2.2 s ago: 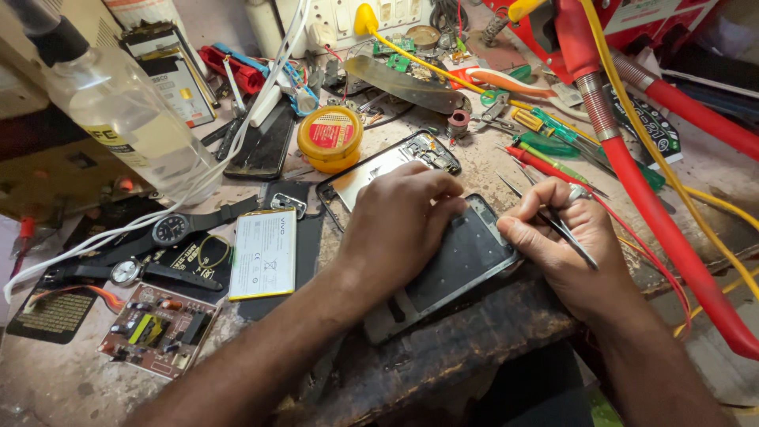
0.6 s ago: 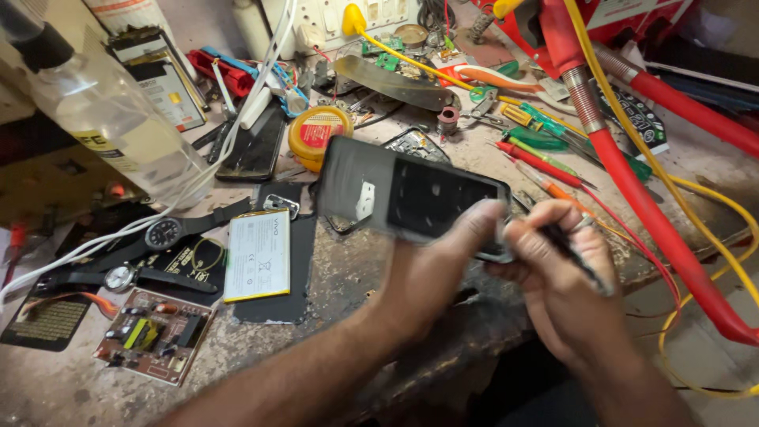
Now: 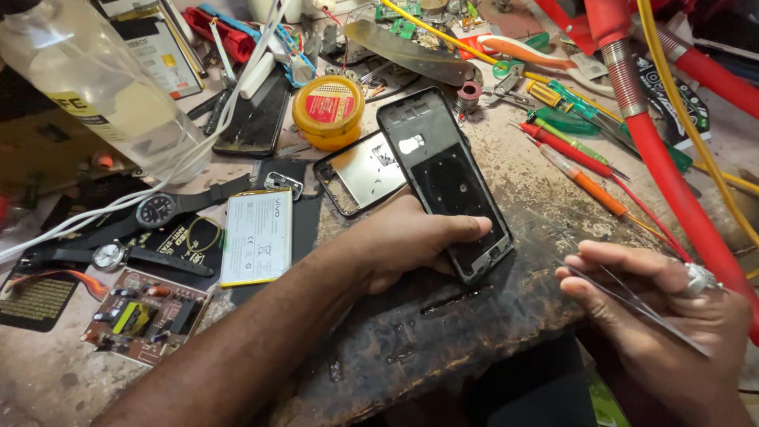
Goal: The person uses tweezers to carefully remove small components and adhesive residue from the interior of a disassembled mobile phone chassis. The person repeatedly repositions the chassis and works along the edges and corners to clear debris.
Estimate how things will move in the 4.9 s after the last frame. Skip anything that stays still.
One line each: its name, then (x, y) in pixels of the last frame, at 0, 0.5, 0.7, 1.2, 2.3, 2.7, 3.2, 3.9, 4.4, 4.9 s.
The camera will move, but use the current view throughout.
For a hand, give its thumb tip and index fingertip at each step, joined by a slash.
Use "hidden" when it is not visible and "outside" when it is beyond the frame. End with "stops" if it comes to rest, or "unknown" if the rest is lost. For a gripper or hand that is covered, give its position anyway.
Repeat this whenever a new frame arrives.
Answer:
black and grey phone chassis: (446, 184) (448, 181) (449, 179) (446, 180) (444, 182) (442, 179) (454, 196) (446, 193) (459, 209) (460, 210)
metal tweezers: (634, 306) (620, 263) (618, 258) (629, 267) (620, 275) (649, 262) (654, 302) (630, 299) (595, 261) (587, 247)
left hand: (484, 225)/(486, 229) (487, 225)/(488, 229) (487, 227)/(488, 229) (487, 225)/(490, 228) (483, 222)/(485, 225) (486, 222)/(489, 219) (485, 239)/(451, 181) (474, 230)/(408, 164) (482, 240)/(438, 157) (478, 237)/(418, 147)
right hand: (580, 287)/(590, 251) (567, 265)/(576, 245) (563, 262)/(572, 246) (575, 255)/(590, 241) (567, 265)/(580, 254) (603, 252)/(619, 239) (599, 278)/(625, 262) (550, 283)/(589, 269) (528, 254)/(570, 244) (524, 246)/(560, 234)

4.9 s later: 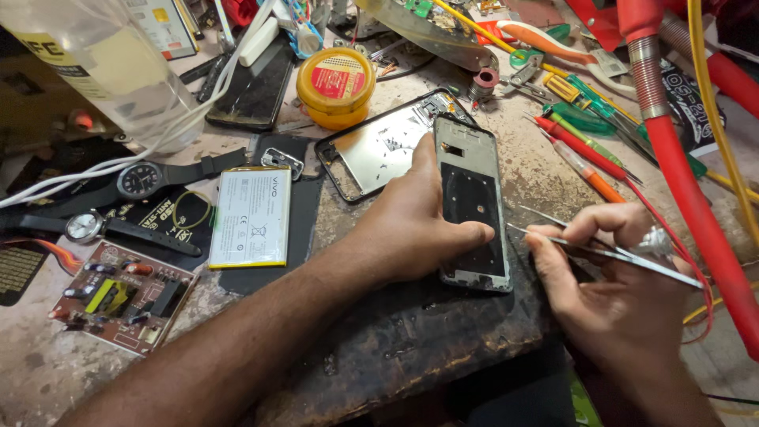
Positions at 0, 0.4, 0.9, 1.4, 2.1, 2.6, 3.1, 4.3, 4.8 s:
metal tweezers: (607, 251) (607, 205) (601, 219) (587, 152) (589, 109) (590, 115) (579, 106) (549, 65) (504, 43)
left hand: (490, 233)/(431, 133) (487, 234)/(429, 137) (485, 235)/(416, 115) (481, 237)/(414, 120) (483, 236)/(416, 118) (484, 238)/(416, 118) (484, 238)/(418, 118) (483, 238)/(417, 119) (487, 236)/(419, 112)
right hand: (538, 246)/(578, 235) (535, 208)/(573, 203) (533, 220)/(567, 213) (521, 152)/(552, 144) (528, 131)/(559, 109) (526, 136)/(557, 125) (524, 131)/(554, 117) (511, 107)/(523, 77) (462, 92)/(475, 56)

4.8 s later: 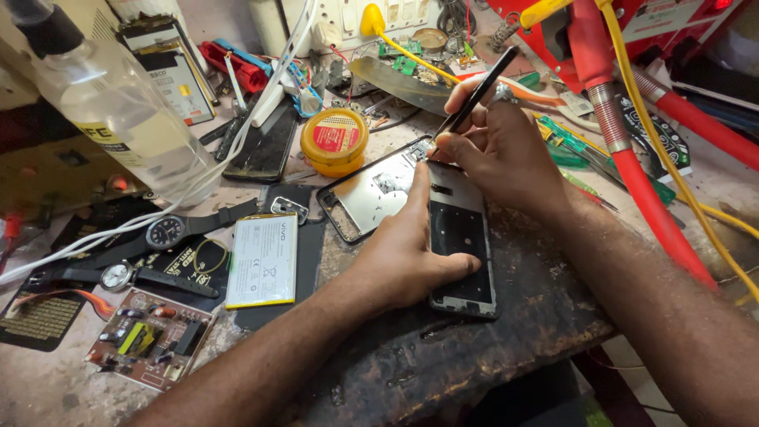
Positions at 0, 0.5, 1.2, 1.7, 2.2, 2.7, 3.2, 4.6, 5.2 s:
black and grey phone chassis: (459, 238) (462, 238) (460, 237) (458, 238) (452, 216) (451, 218) (451, 218) (452, 219) (465, 224)
metal tweezers: (473, 101) (550, 125) (603, 328) (624, 370) (606, 337) (600, 328) (610, 325) (593, 351) (599, 368)
left hand: (473, 266)/(408, 160) (475, 267)/(408, 161) (473, 268)/(406, 158) (468, 266)/(401, 160) (477, 248)/(440, 195) (475, 250)/(430, 220) (475, 249)/(430, 215) (475, 249)/(426, 215) (480, 256)/(457, 212)
right hand: (442, 142)/(450, 112) (506, 174)/(516, 148) (533, 324)/(562, 306) (539, 339)/(580, 336) (537, 315)/(572, 306) (535, 306)/(568, 303) (537, 315)/(573, 300) (531, 312)/(564, 313) (539, 333)/(566, 327)

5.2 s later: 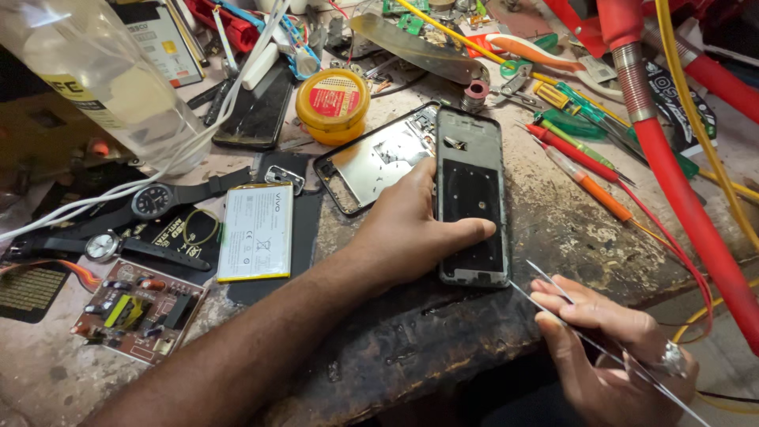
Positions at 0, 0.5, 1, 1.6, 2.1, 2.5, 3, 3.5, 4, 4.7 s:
metal tweezers: (611, 350) (604, 353) (612, 344) (627, 338) (621, 327) (616, 333) (612, 330) (586, 340) (593, 297) (605, 280)
left hand: (487, 231)/(463, 184) (486, 252)/(448, 186) (488, 248)/(445, 186) (489, 249)/(450, 187) (492, 251)/(455, 169) (492, 251)/(453, 176) (489, 252)/(446, 181) (485, 252)/(442, 187) (491, 251)/(454, 179) (489, 253)/(454, 187)
right hand: (547, 312)/(577, 307) (528, 318)/(561, 313) (535, 309)/(574, 294) (540, 303)/(599, 294) (533, 300)/(584, 281) (529, 298)/(574, 285) (528, 288)/(570, 280) (521, 274)/(552, 287) (514, 258)/(555, 263) (518, 239)/(559, 232)

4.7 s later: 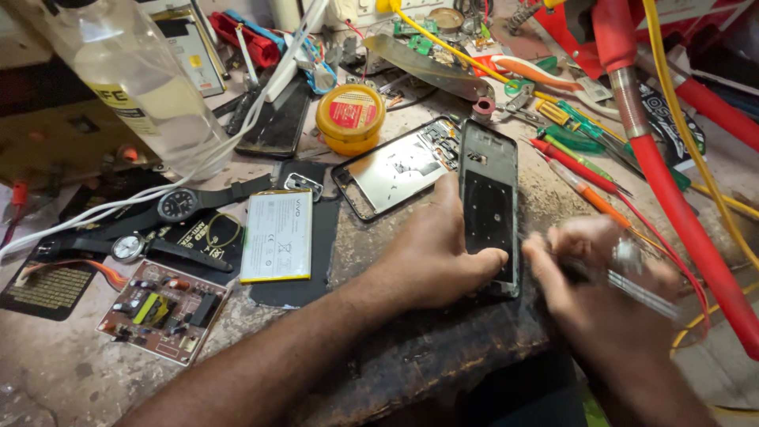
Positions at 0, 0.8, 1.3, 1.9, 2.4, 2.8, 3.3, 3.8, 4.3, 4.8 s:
black and grey phone chassis: (490, 209) (512, 240) (521, 258) (519, 247) (520, 246) (515, 242) stops
metal tweezers: (611, 280) (660, 357) (609, 385) (718, 365) (720, 326) (719, 331) (689, 349) (681, 367) (645, 346) (638, 257)
left hand: (501, 256)/(467, 194) (526, 282)/(450, 176) (538, 299)/(451, 197) (545, 348)/(539, 300) (552, 347)/(541, 312) (550, 341)/(556, 292) (547, 331)/(534, 292) (545, 329)/(533, 299) stops
right hand: (528, 243)/(567, 236) (605, 319)/(613, 307) (577, 346)/(570, 337) (656, 336)/(651, 318) (642, 306)/(676, 285) (654, 329)/(671, 295) (614, 324)/(628, 317) (594, 316)/(619, 314) (582, 308)/(599, 295) (570, 248)/(583, 243)

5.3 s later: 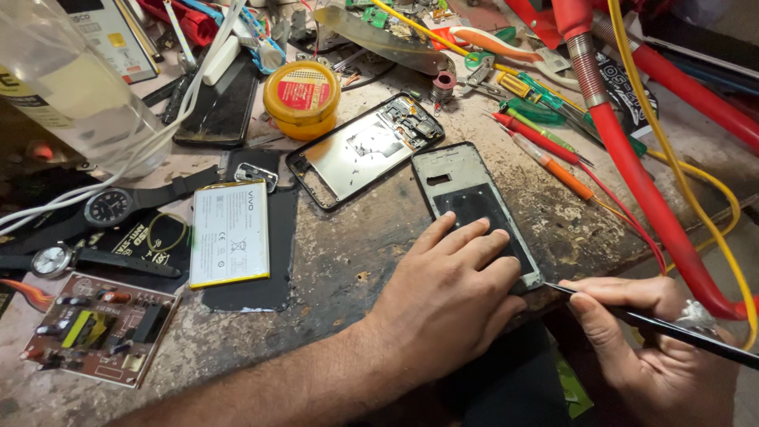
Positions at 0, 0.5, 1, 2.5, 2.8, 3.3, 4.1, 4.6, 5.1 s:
metal tweezers: (652, 323) (639, 340) (658, 326) (592, 175) (644, 283) (538, 104) (621, 247) (612, 248) (549, 132)
right hand: (581, 302)/(595, 296) (559, 284)/(575, 278) (576, 297)/(592, 274) (530, 185)/(540, 179) (576, 279)/(604, 266) (499, 140)/(510, 121) (544, 256)/(574, 231) (531, 244)/(558, 221) (505, 153)/(511, 134)

